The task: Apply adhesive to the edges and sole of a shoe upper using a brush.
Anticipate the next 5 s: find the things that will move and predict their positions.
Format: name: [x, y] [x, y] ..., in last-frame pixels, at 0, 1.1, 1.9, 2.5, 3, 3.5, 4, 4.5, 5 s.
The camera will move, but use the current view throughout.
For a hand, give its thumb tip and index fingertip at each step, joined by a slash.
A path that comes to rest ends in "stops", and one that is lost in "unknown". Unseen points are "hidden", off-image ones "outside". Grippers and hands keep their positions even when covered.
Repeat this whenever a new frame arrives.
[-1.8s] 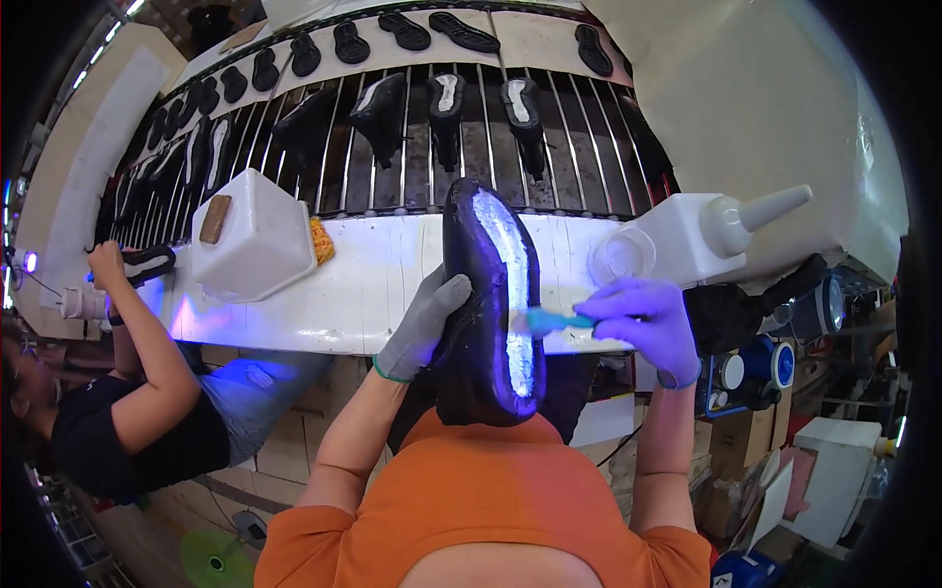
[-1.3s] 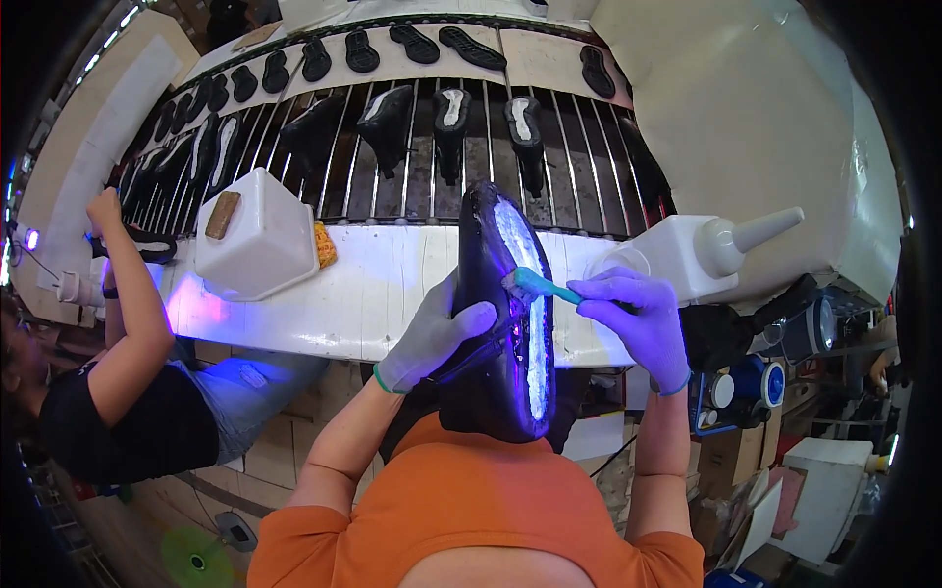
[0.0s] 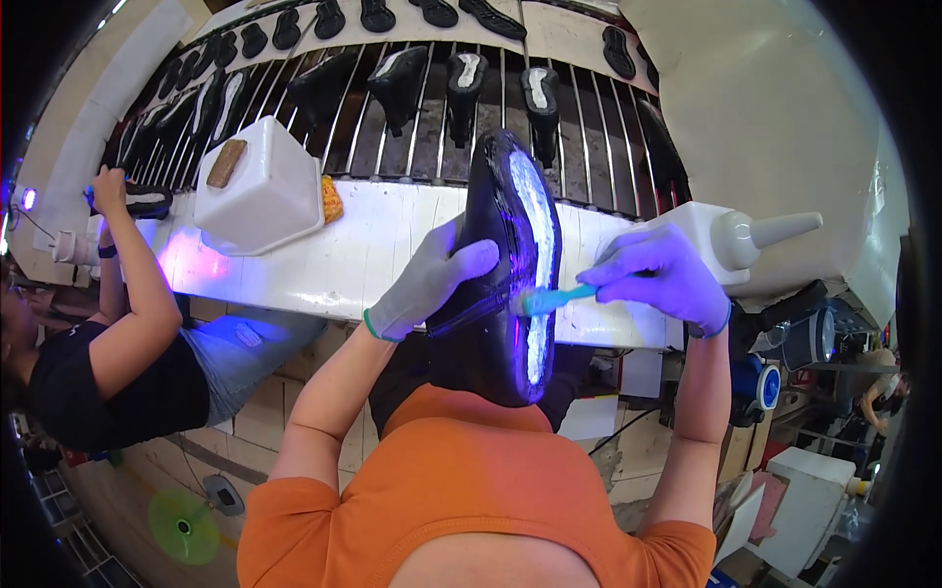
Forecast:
black shoe upper with white underside: [505, 269] [512, 326] [509, 361] [511, 339] [522, 318] [487, 284] [505, 244] [598, 191] [584, 118]
green toothbrush: [562, 297] [575, 343] [576, 317] [588, 292] [584, 279] [655, 254] [633, 291] stops
left hand: [499, 246]/[507, 239] [527, 251]/[551, 275] [566, 373]/[566, 381] [593, 319]/[577, 332] [536, 259]/[563, 255] [464, 231]/[489, 225] [449, 224]/[466, 206] [396, 264]/[409, 250] [411, 283]/[420, 273]
right hand: [604, 298]/[588, 273] [608, 344]/[590, 319] [601, 310]/[578, 286] [615, 295]/[598, 270] [621, 290]/[604, 260] [673, 273]/[674, 270] [507, 345]/[512, 303] [572, 246]/[582, 232] [573, 171]/[586, 170]

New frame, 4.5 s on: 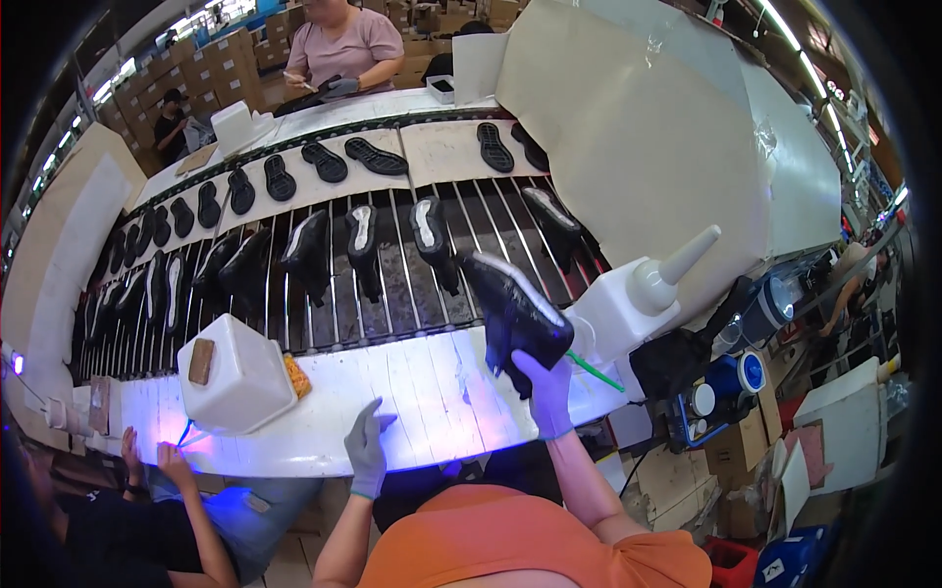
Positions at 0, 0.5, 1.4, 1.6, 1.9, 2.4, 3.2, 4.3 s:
black shoe upper with white underside: [518, 312] [496, 230] [476, 228] stops
black shoe upper with white underside: hidden hidden [567, 205] [569, 206] [574, 207] [560, 209] [391, 433] [445, 439]
green toothbrush: [595, 372] [595, 372] [595, 372] [595, 372] [595, 372] [595, 372] [578, 355] [553, 351]
left hand: [374, 419]/[381, 403] [391, 430]/[397, 420] [388, 450]/[390, 441] [390, 440]/[390, 433] [395, 442]/[397, 434] [400, 439]/[403, 428] [430, 433]/[409, 407] [457, 428]/[424, 406]
right hand: [515, 359]/[521, 342] [502, 281]/[513, 274] [574, 221]/[593, 213] [585, 244]/[604, 228] [576, 229]/[590, 216] [562, 209]/[580, 206] [581, 371]/[589, 366] [560, 374]/[547, 363]

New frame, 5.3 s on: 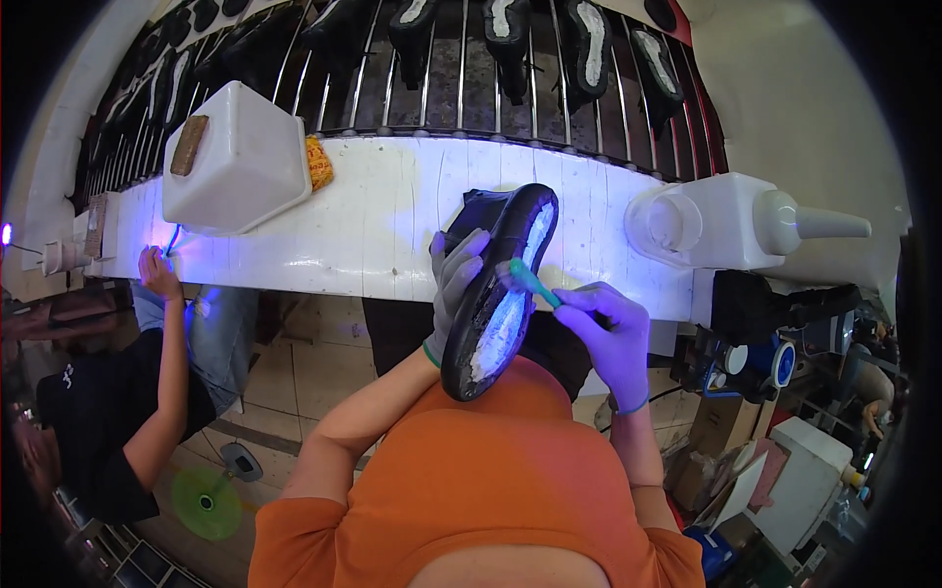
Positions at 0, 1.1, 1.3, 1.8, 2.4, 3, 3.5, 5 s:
black shoe upper with white underside: [497, 290] [500, 291] [501, 290] [514, 300] [538, 233] [443, 196] [411, 271] [519, 267]
green toothbrush: [539, 288] [529, 311] [519, 339] [546, 332] [569, 253] [689, 242] [664, 242] [568, 144]
left hand: [524, 292]/[473, 259] [521, 283]/[484, 247] [520, 283]/[499, 235] [525, 342]/[548, 251] [495, 286]/[530, 245] [421, 220]/[439, 184] [375, 219]/[449, 234] [524, 287]/[497, 180]
right hand: [560, 314]/[560, 294] [557, 334]/[556, 312] [551, 359]/[550, 333] [573, 343]/[574, 314] [630, 244]/[625, 228] [686, 265]/[693, 252] [668, 269]/[673, 256] [613, 196]/[608, 157]

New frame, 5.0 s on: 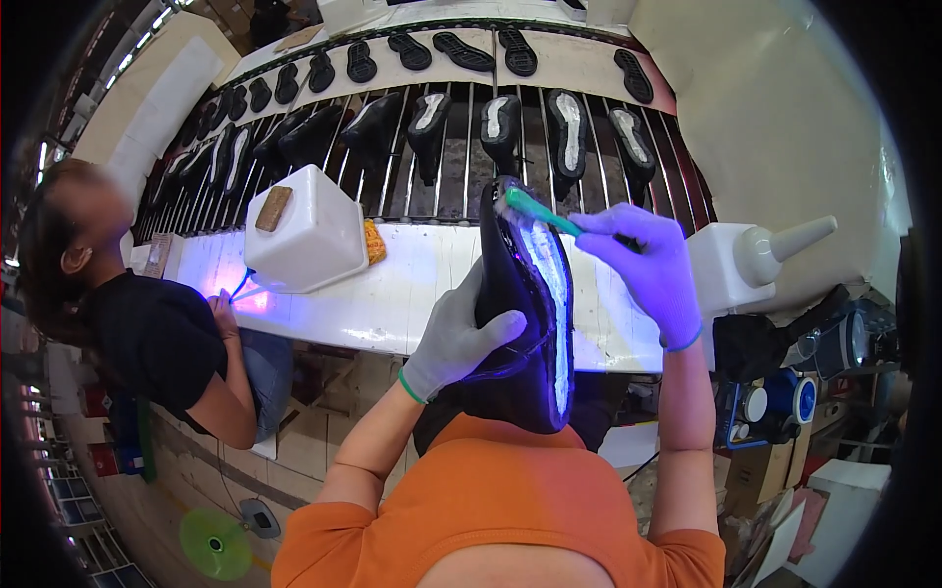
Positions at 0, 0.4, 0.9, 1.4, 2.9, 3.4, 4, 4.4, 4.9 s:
black shoe upper with white underside: [523, 309] [516, 309] [507, 307] [506, 299] [512, 385] [510, 343] [471, 346] [491, 361] [496, 360]
green toothbrush: [548, 216] [547, 231] [560, 308] [555, 304] [526, 347] [598, 278] [540, 299] [533, 306] [560, 319]
left hand: [522, 316]/[507, 250] [514, 302]/[512, 252] [490, 277]/[501, 267] [483, 260]/[499, 260] [568, 386]/[579, 382] [534, 297]/[556, 330] [529, 305]/[529, 314] [545, 334]/[561, 324] [569, 344]/[579, 326]
right hand: [585, 249]/[578, 222] [594, 251]/[582, 225] [604, 312]/[588, 288] [599, 309]/[585, 287] [572, 326]/[549, 311] [640, 283]/[629, 269] [591, 285]/[570, 261] [585, 293]/[565, 270] [612, 304]/[594, 282]

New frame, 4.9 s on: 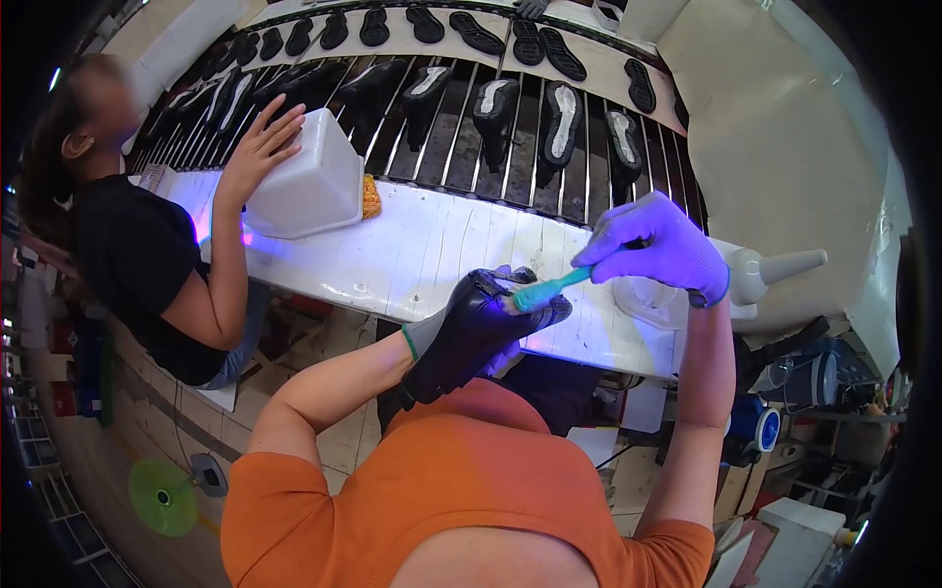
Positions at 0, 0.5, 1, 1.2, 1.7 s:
black shoe upper with white underside: [478, 326] [458, 285] [495, 241] [528, 231] [667, 125]
green toothbrush: [555, 285] [648, 304] [665, 311] [665, 311] hidden
left hand: [553, 320]/[565, 305] [466, 235]/[506, 264] [446, 194]/[479, 189] [483, 218]/[489, 188] [400, 258]/[403, 241]
right hand: [604, 285]/[588, 260] [657, 312]/[656, 317] [502, 336]/[522, 278] [534, 277]/[541, 254] [656, 152]/[672, 149]

